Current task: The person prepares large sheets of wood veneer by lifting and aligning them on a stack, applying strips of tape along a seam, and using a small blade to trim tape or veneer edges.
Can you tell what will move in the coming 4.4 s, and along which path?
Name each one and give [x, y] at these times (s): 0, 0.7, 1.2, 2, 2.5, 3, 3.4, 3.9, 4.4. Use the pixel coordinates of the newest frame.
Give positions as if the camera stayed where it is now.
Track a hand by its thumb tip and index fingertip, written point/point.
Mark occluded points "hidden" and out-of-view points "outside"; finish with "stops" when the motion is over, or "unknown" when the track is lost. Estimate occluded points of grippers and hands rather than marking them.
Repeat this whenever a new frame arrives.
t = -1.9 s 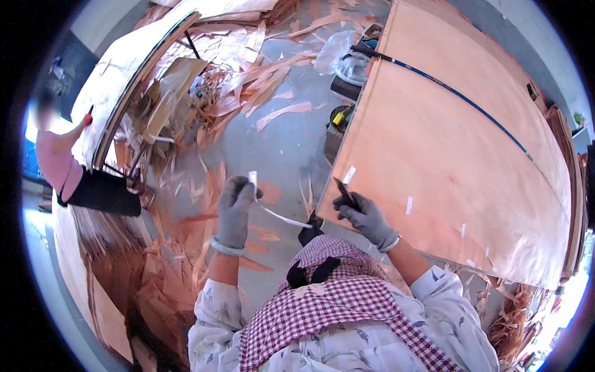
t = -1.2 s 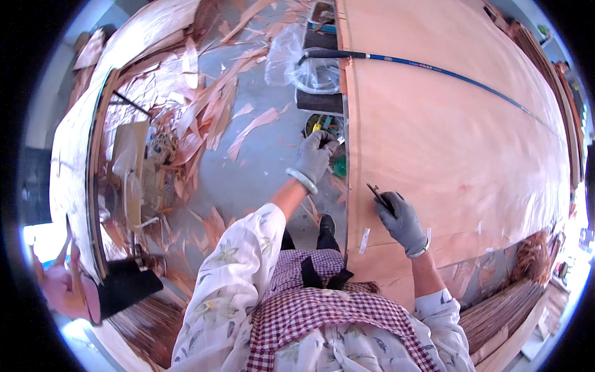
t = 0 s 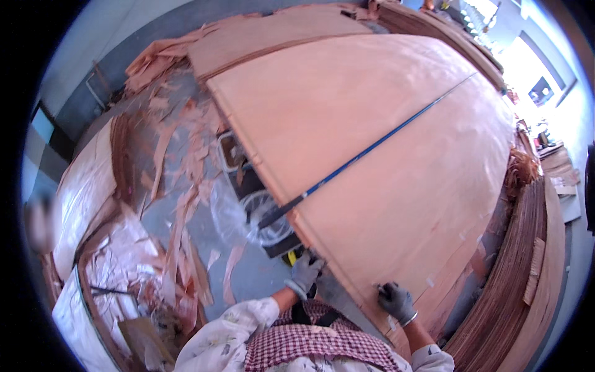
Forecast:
blue telescopic rod: [374, 146] [372, 151] [398, 149] [408, 223] [410, 216] [396, 189] [260, 153] [284, 173] hidden
small black knife: [383, 290] [300, 228] [325, 243] [341, 323] [341, 320] [307, 326] hidden hidden hidden
large veneer sheet with tape patches: [381, 153] [381, 153] [375, 144] [361, 152] [384, 155] [406, 163] [404, 158] [417, 170] [413, 207]
left hand: [322, 261]/[316, 260] [237, 142]/[244, 142] [239, 108]/[237, 111] [279, 77]/[278, 74] [310, 120]/[315, 111] [300, 179]/[304, 177] [300, 121]/[297, 107] [324, 108]/[330, 107] [267, 236]/[283, 231]
right hand: [381, 294]/[385, 292] [288, 237]/[292, 225] [304, 238]/[311, 226] [332, 323]/[327, 316] [326, 321]/[332, 317] [297, 315]/[305, 319] [255, 290]/[258, 295] [249, 289]/[248, 292] [307, 344]/[316, 334]

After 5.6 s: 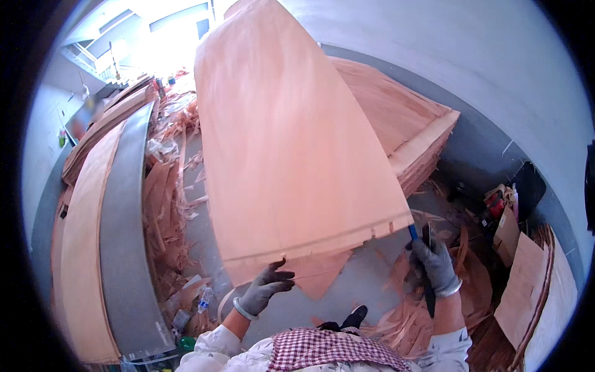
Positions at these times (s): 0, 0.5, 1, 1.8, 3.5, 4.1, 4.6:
blue telescopic rod: [414, 234] [453, 158] [444, 141] [424, 138] [433, 118] [437, 117] [428, 118]
small black knife: [428, 234] [456, 143] [433, 120] hidden [438, 120] [447, 109] [440, 111]
large veneer sheet with tape patches: [288, 149] [353, 111] [351, 96] [364, 106] [400, 89] [407, 84] [402, 83]
left hand: [284, 282]/[286, 267] [306, 221]/[316, 229] [323, 180]/[320, 180] [340, 194]/[339, 193] [418, 131]/[417, 133] [450, 124]/[451, 128] [437, 125]/[437, 127]
right hand: [416, 244]/[410, 249] [455, 150]/[450, 155] [431, 125]/[431, 130] [434, 147]/[433, 146] [440, 121]/[436, 125] [446, 112]/[445, 111] [439, 115]/[439, 113]

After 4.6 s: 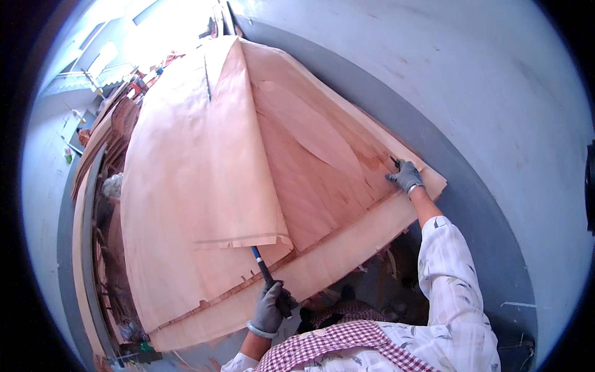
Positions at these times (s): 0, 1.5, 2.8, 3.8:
blue telescopic rod: [260, 262] [301, 264] [359, 280] [387, 248]
small black knife: [395, 163] [263, 187] [333, 218] [364, 195]
large veneer sheet with tape patches: [195, 177] [179, 200] [175, 218] [200, 232]
left hand: [278, 286]/[282, 285] [316, 277]/[315, 277] [174, 315]/[178, 316] [185, 302]/[190, 306]
right hand: [387, 177]/[396, 166] [257, 215]/[257, 200] [321, 232]/[328, 231] [347, 210]/[351, 193]

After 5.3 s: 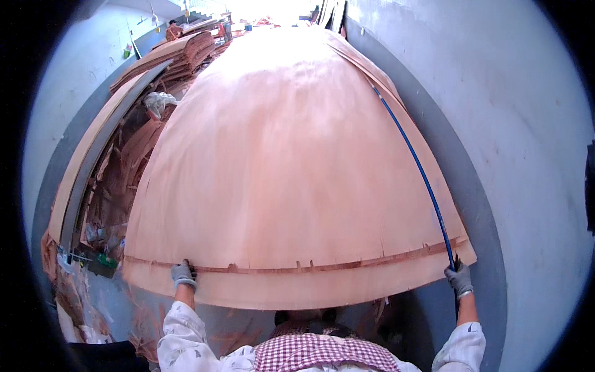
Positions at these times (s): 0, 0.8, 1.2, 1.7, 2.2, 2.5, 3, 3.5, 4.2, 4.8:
blue telescopic rod: [423, 175] [386, 136] [331, 140] [288, 153] [304, 138] [305, 143] [326, 162] [303, 162] [255, 163] [120, 168]
small black knife: [457, 261] [441, 232] [375, 246] [333, 253] [342, 246] [341, 251] [331, 250] [321, 248] [284, 246] [136, 213]
large veneer sheet with tape patches: [293, 163] [246, 158] [179, 180] [177, 198] [193, 169] [188, 168] [217, 160] [262, 178] [67, 169] [67, 169]
left hand: [183, 258]/[184, 263] [192, 262]/[194, 266] [125, 266]/[127, 265] [132, 251]/[131, 252] [134, 249]/[132, 251] [119, 240]/[119, 244] [136, 250]/[138, 253] [127, 249]/[125, 247] [156, 323]/[155, 320] [138, 346]/[140, 346]
right hand: [448, 269]/[451, 267] [432, 247]/[433, 245] [360, 255]/[361, 256] [320, 261]/[323, 258] [324, 257]/[337, 245] [318, 262]/[339, 245] [320, 267]/[337, 254] [307, 253]/[320, 247] [273, 247]/[278, 253] [135, 220]/[138, 224]

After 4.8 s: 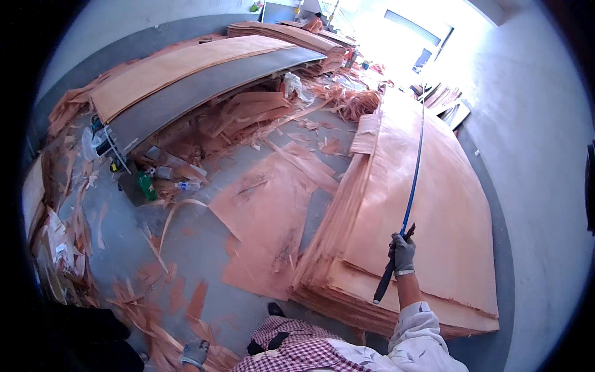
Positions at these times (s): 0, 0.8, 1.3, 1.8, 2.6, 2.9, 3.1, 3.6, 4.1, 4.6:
blue telescopic rod: [415, 181] [218, 95] [148, 103] [110, 107] [104, 103] [113, 97] [121, 93] [104, 115] [95, 117] [89, 96]
small black knife: [410, 232] [217, 125] [134, 159] [113, 127] [122, 115] [124, 121] [120, 115] [110, 81] [113, 94] [102, 82]
large plain veneer sheet: [177, 67] [177, 67] [177, 67] [177, 67] [148, 102] [147, 103] [146, 96] [141, 79] [133, 79] [135, 77]
left hand: [206, 344]/[204, 343] [135, 275]/[136, 278] [91, 223]/[95, 222] [72, 161]/[71, 164] [69, 145]/[70, 147] [76, 135]/[76, 137] [81, 133]/[80, 135] [89, 127]/[90, 130] [91, 117]/[93, 121] [88, 104]/[90, 108]
right hand: [395, 234]/[397, 238] [203, 128]/[204, 134] [130, 151]/[131, 154] [108, 130]/[108, 134] [118, 119]/[120, 121] [119, 125]/[121, 126] [115, 118]/[120, 118] [105, 85]/[110, 83] [108, 96]/[111, 100] [98, 84]/[99, 87]

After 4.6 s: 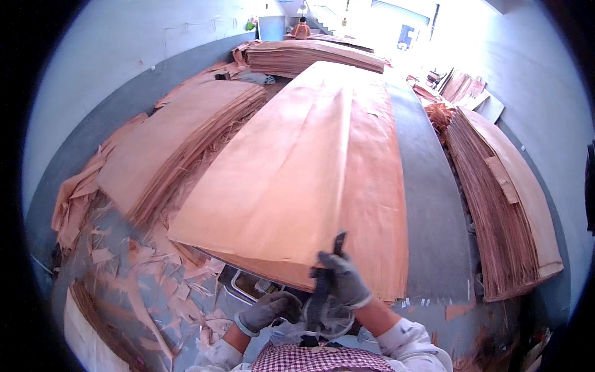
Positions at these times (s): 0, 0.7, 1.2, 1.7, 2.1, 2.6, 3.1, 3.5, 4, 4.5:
blue telescopic rod: [318, 298] [416, 341] [413, 331] [421, 331] [438, 325] [451, 320] [450, 318] [438, 321] [441, 316] [423, 318]
small black knife: [339, 244] [426, 311] [427, 298] [435, 301] [449, 291] [461, 284] [461, 286] [447, 287] [449, 285] hidden
large plain veneer sheet: [279, 167] [300, 195] [308, 184] [307, 182] [313, 183] [299, 196] [303, 197] [310, 177] [311, 178] [315, 173]
left hand: [283, 300]/[295, 301] [185, 282]/[190, 275] [206, 251]/[206, 245] [214, 255]/[214, 251] [186, 236]/[190, 230] [163, 220]/[164, 224] [164, 220]/[164, 220] [170, 232]/[165, 227] [175, 234]/[170, 228] [170, 249]/[163, 247]
right hand: [326, 255]/[323, 256] [414, 312]/[418, 310] [415, 299]/[417, 300] [423, 304]/[426, 302] [436, 293]/[440, 289] [447, 288]/[461, 276] [446, 289]/[457, 276] [434, 291]/[439, 282] [437, 289]/[444, 280] [417, 329]/[421, 330]

